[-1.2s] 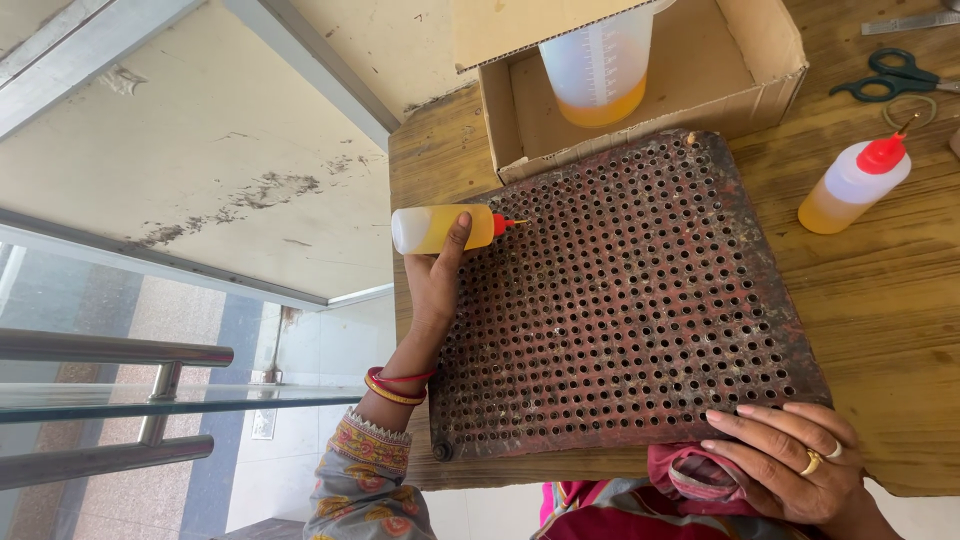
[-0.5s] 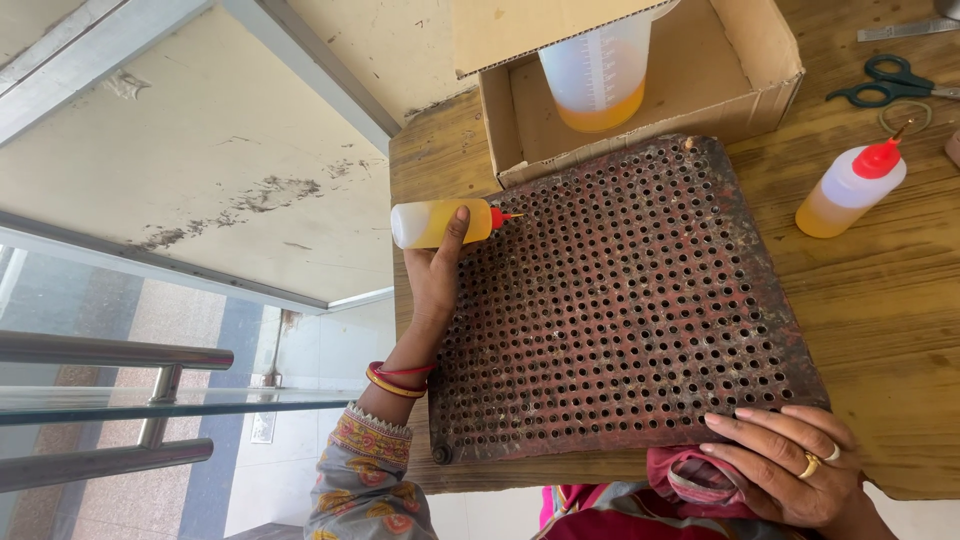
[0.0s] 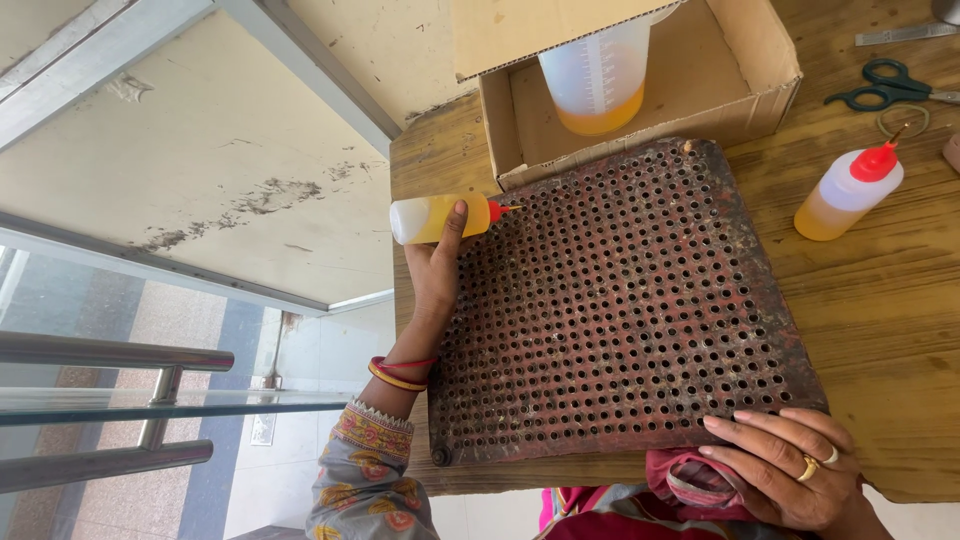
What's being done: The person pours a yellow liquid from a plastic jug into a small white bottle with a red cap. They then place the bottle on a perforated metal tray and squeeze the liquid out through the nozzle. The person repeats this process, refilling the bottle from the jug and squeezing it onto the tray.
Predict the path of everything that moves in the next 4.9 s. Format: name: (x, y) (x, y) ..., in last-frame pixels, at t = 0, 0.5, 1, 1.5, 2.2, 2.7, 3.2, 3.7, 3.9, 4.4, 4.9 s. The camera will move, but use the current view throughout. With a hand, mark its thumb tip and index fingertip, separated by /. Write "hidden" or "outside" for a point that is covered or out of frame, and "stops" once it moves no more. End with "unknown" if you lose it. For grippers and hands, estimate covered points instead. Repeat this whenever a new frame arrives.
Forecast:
white squeeze bottle with red cap: (446, 218) (447, 216) (443, 212) (438, 213) (439, 218) (442, 219) (441, 224) (442, 232) (442, 231) (443, 239) (444, 239)
left hand: (458, 207)/(453, 198) (460, 205)/(452, 197) (455, 201)/(447, 191) (451, 199)/(440, 193) (452, 206)/(443, 199) (456, 209)/(449, 202) (454, 214)/(447, 205) (458, 221)/(453, 214) (456, 221)/(454, 216) (458, 228)/(452, 220) (460, 231)/(458, 225)

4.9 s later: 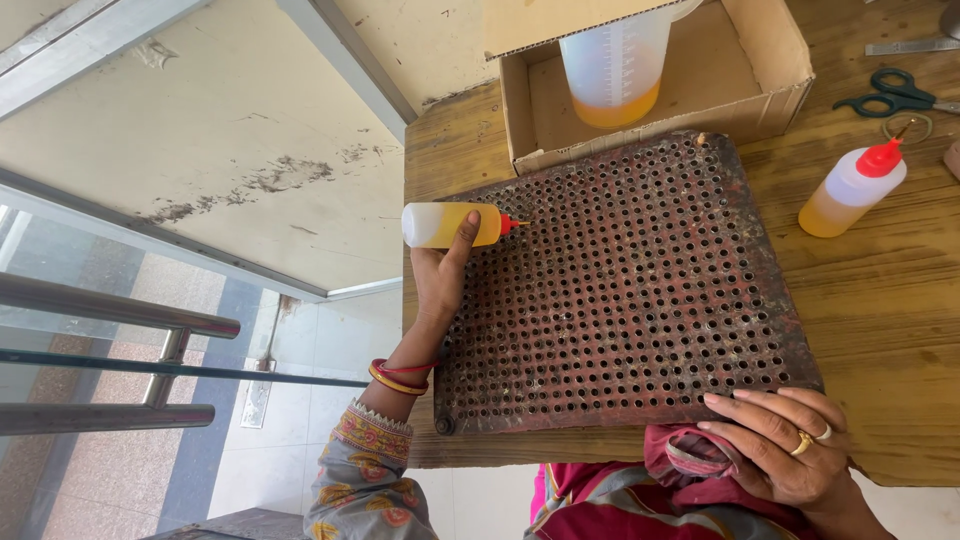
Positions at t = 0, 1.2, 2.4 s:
white squeeze bottle with red cap: (456, 225) (455, 237) (456, 257)
left hand: (473, 217)/(470, 213) (470, 228)/(471, 224) (474, 248)/(475, 245)

